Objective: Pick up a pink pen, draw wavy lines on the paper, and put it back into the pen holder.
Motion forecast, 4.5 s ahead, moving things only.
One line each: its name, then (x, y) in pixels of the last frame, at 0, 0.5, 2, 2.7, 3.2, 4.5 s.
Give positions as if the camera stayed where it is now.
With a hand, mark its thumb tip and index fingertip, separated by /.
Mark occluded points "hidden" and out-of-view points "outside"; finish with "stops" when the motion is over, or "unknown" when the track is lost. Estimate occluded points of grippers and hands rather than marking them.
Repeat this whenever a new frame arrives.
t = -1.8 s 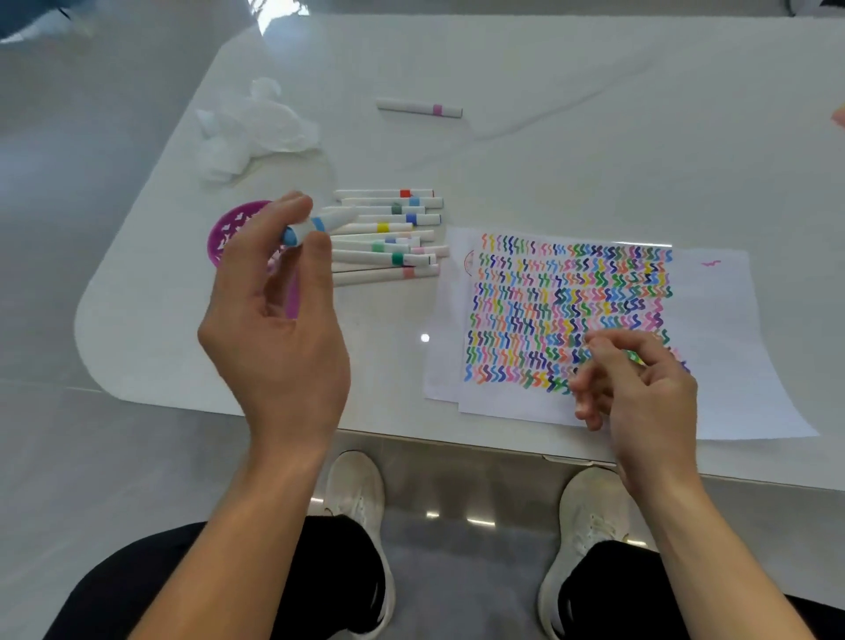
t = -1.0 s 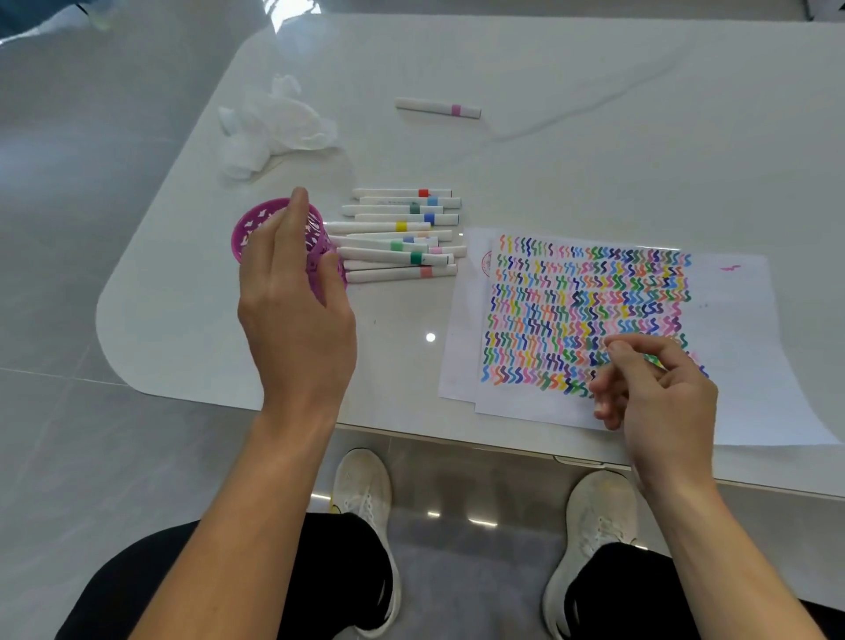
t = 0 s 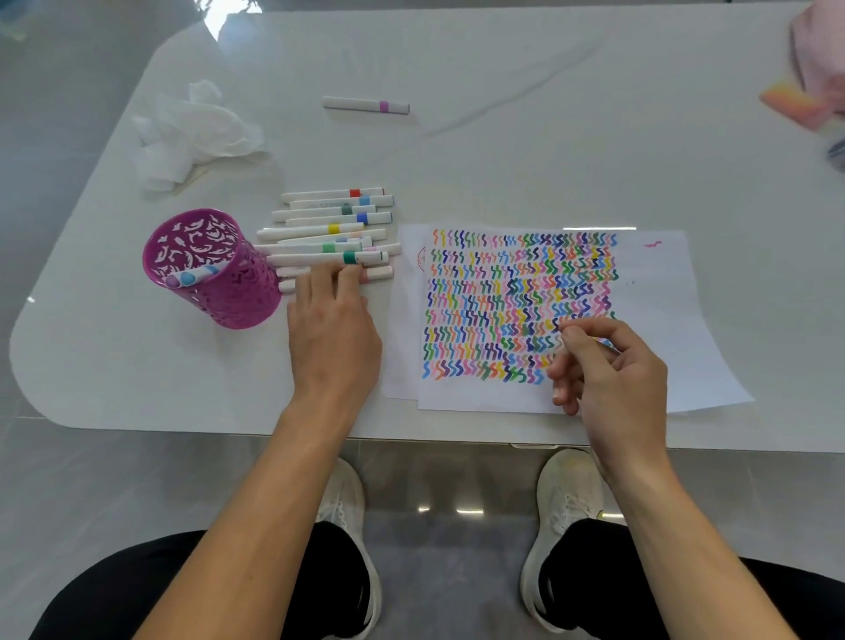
white marker with peach-pink band: (337, 278) (373, 299) (450, 318) (551, 372) (564, 375) (558, 370)
left hand: (354, 302)/(353, 270) (368, 298)/(364, 290) (453, 326)/(447, 326) (513, 353)/(527, 358) (510, 351)/(531, 356) (472, 356)/(471, 343)
right hand: (570, 329)/(561, 332) (570, 333)/(561, 337) (501, 323)/(489, 348) (522, 363)/(536, 373) (535, 361)/(574, 401) (524, 347)/(519, 348)

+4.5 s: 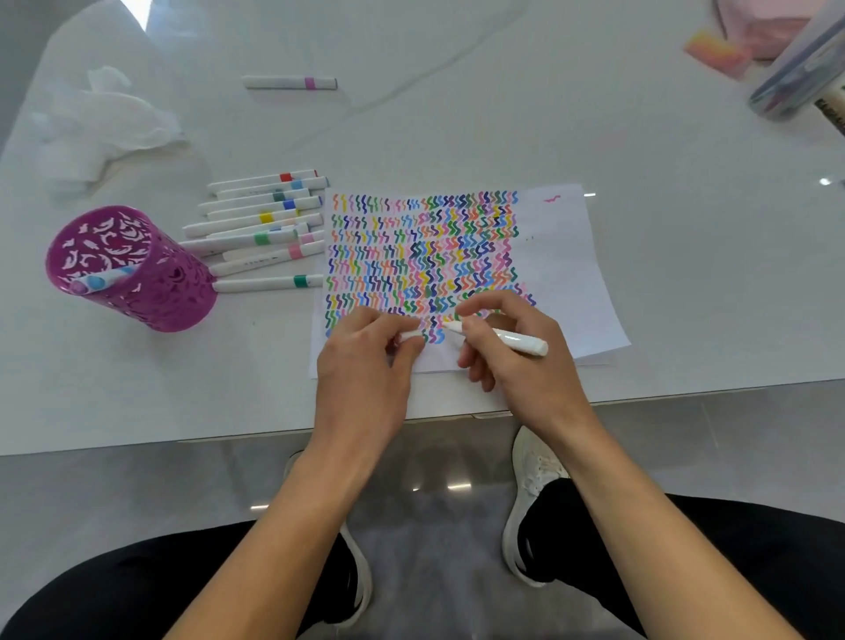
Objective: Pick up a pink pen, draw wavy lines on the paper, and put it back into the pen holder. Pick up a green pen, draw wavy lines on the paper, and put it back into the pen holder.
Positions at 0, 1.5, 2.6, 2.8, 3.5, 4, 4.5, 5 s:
white marker with peach-pink band: (496, 338) (509, 338) (453, 309) (445, 310) (199, 253) (95, 275) (101, 277) (106, 279)
left hand: (417, 334)/(416, 320) (408, 329)/(413, 312) (380, 329)/(392, 316) (382, 326)/(392, 316) (165, 243)/(164, 234) (95, 249)/(83, 209) (146, 259)/(85, 198) (302, 295)/(298, 253)
right hand: (466, 318)/(461, 320) (471, 322)/(480, 313) (436, 308)/(419, 314) (428, 309)/(408, 313) (438, 295)/(430, 281) (445, 298)/(434, 284) (455, 296)/(445, 284) (481, 296)/(471, 284)

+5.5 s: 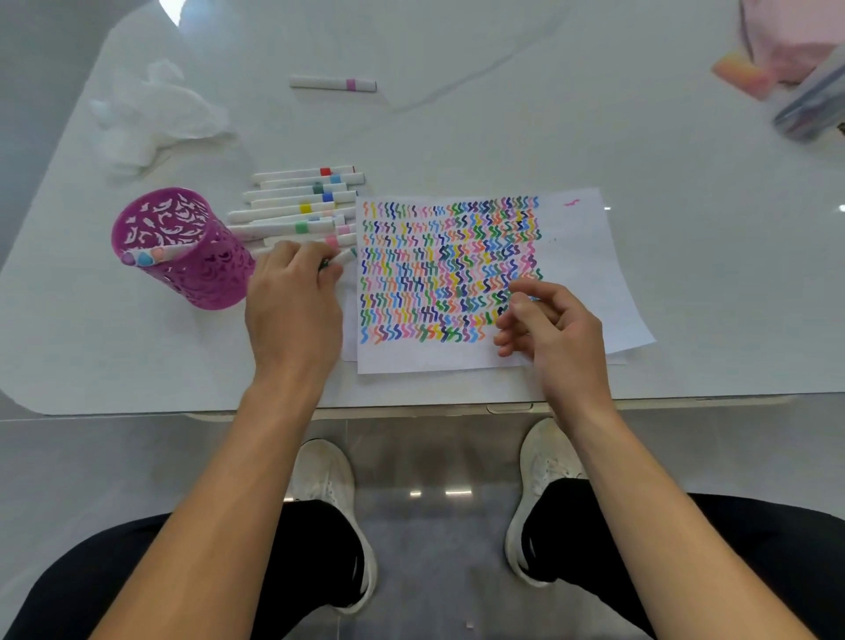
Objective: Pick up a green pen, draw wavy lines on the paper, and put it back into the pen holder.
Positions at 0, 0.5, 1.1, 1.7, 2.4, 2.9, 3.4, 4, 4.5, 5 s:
white marker with green band: (323, 264) (437, 292) (497, 323) (511, 335) (515, 294) (541, 333) (535, 329) (537, 337) (528, 308) (491, 311)
left hand: (331, 258)/(326, 244) (433, 277)/(450, 228) (465, 310)/(486, 299) (454, 308)/(478, 307) (449, 323)/(456, 309) (451, 334)/(447, 318) (446, 331)/(444, 317) (447, 330)/(442, 316) (429, 306)/(440, 293) (415, 319)/(436, 308)
right hand: (516, 299)/(508, 290) (495, 295)/(482, 289) (476, 320)/(474, 312) (473, 318)/(518, 354) (519, 306)/(507, 282) (503, 324)/(506, 323) (500, 319)/(502, 324) (496, 330)/(496, 336) (494, 296)/(492, 297) (464, 303)/(461, 312)

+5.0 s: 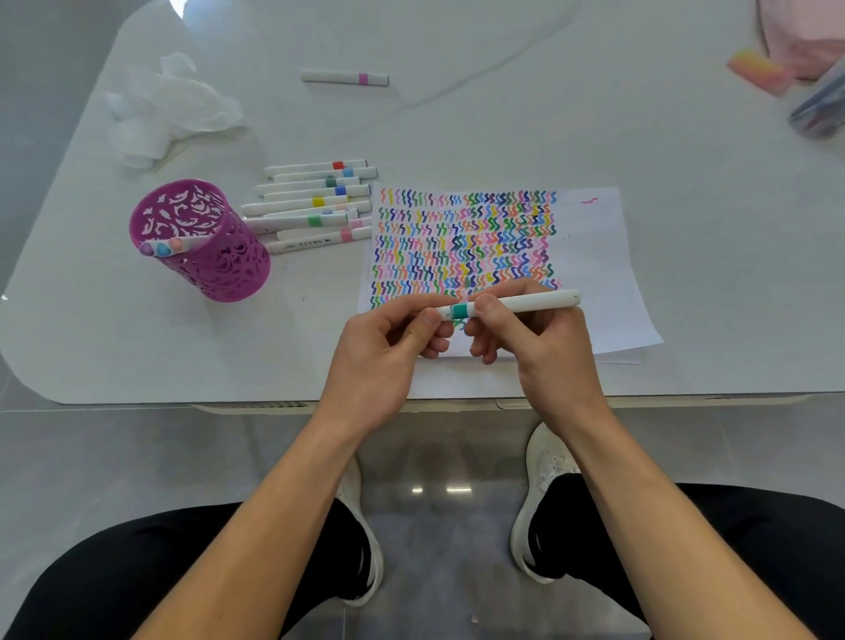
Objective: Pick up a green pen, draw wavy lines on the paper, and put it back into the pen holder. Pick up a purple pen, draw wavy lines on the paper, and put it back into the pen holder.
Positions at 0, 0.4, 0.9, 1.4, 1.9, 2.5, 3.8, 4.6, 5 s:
white marker with green band: (506, 305) (490, 305) (187, 190) (205, 228) stops
white marker with purple band: (346, 78) (346, 78) (346, 78) (346, 78) (346, 78) (346, 78) (345, 74) (406, 158) (490, 274)
left hand: (430, 312)/(451, 302) (413, 311)/(434, 300) (187, 196)/(164, 189) (213, 231)/(192, 198) (332, 250)/(313, 209) (378, 198)/(382, 190) (341, 133)/(338, 122) (402, 163)/(403, 157) (483, 275)/(486, 255)
right hand: (479, 297)/(477, 306) (460, 301)/(452, 302) (433, 298)/(436, 275) (419, 315)/(424, 285) (434, 303)/(432, 286) (418, 198)/(416, 199) (374, 80)/(380, 89) (437, 154)/(440, 153) (522, 258)/(521, 255)

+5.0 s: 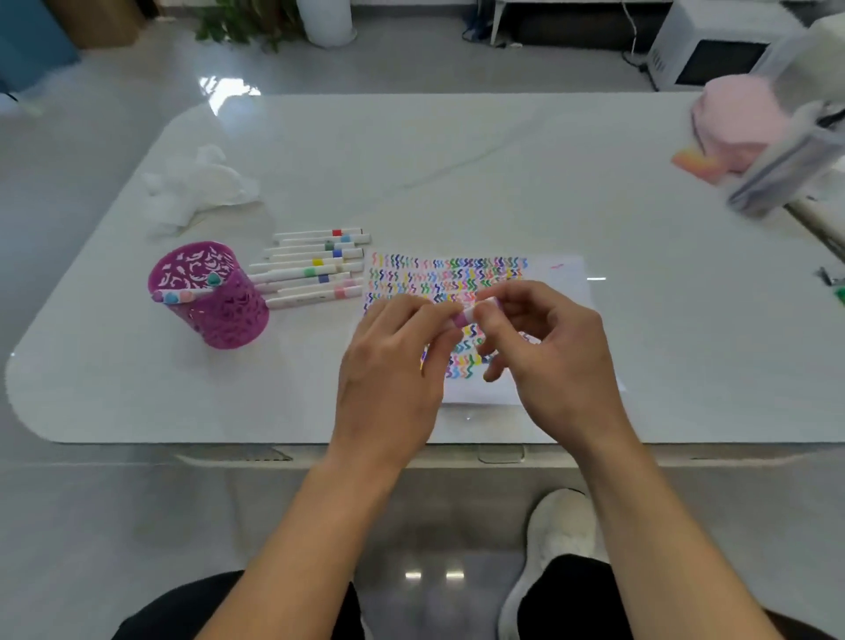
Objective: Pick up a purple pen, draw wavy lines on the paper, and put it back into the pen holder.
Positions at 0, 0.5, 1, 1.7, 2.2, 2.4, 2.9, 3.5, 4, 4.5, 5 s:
white marker with purple band: (456, 321) (481, 353) (492, 362) (501, 368) (520, 353) (521, 364) (534, 374) (528, 387) (528, 393) (539, 341) (502, 337)
left hand: (451, 322)/(454, 305) (483, 334)/(490, 326) (471, 339)/(476, 347) (466, 342)/(478, 352) (445, 334)/(449, 335) (457, 355)/(454, 351) (453, 373)/(450, 368) (452, 378)/(446, 373) (452, 376)/(445, 373) (454, 354)/(452, 353) (421, 339)/(437, 335)
right hand: (484, 307)/(482, 304) (496, 328)/(484, 330) (472, 357)/(473, 361) (474, 355)/(495, 384) (514, 342)/(522, 331) (524, 344)/(511, 336) (507, 349)/(506, 359) (491, 364)/(518, 376) (488, 373)/(518, 384) (496, 337)/(500, 328) (482, 328)/(470, 330)

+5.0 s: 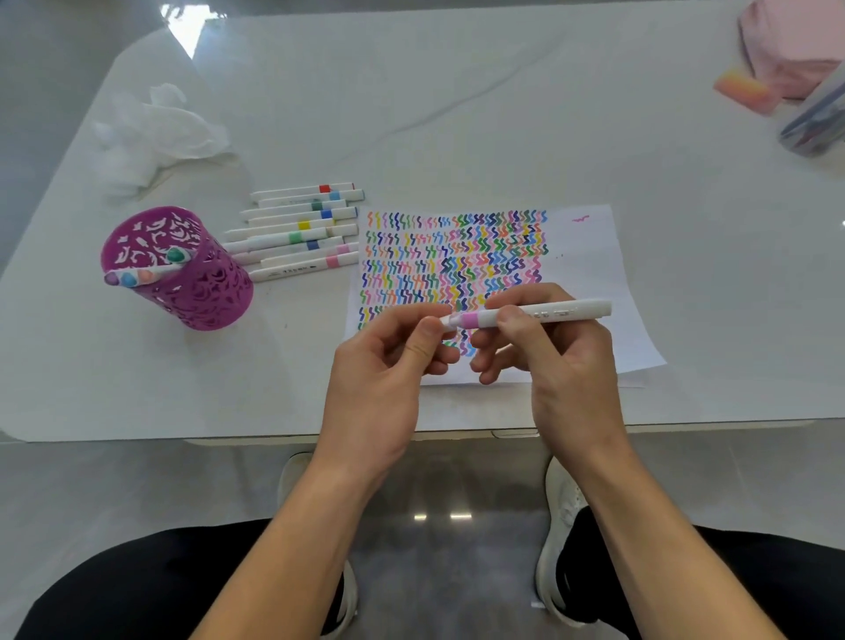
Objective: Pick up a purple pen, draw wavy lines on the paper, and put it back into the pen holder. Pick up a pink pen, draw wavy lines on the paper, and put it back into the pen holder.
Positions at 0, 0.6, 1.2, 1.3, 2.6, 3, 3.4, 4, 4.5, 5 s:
white marker with purple band: (526, 314) (482, 317) (212, 218) (203, 218) (183, 252) stops
white marker with pink band: (304, 267) (304, 267) (304, 267) (304, 267) (304, 267) (303, 268) (307, 286) (402, 257) (480, 327) (505, 357)
left hand: (430, 319)/(448, 314) (412, 314)/(429, 319) (200, 231)/(194, 217) (188, 221)/(177, 198) (333, 278)/(338, 239) (331, 293)/(325, 243) (337, 296)/(332, 278) (397, 254)/(397, 247) (463, 310)/(471, 290) (466, 342)/(481, 338)
right hand: (504, 307)/(489, 309) (449, 311)/(439, 317) (441, 317)/(446, 294) (441, 317)/(445, 295) (462, 316)/(465, 297) (487, 321)/(490, 301) (490, 320)/(490, 302) (490, 313)/(479, 303) (462, 332)/(461, 323) (477, 354)/(485, 366)

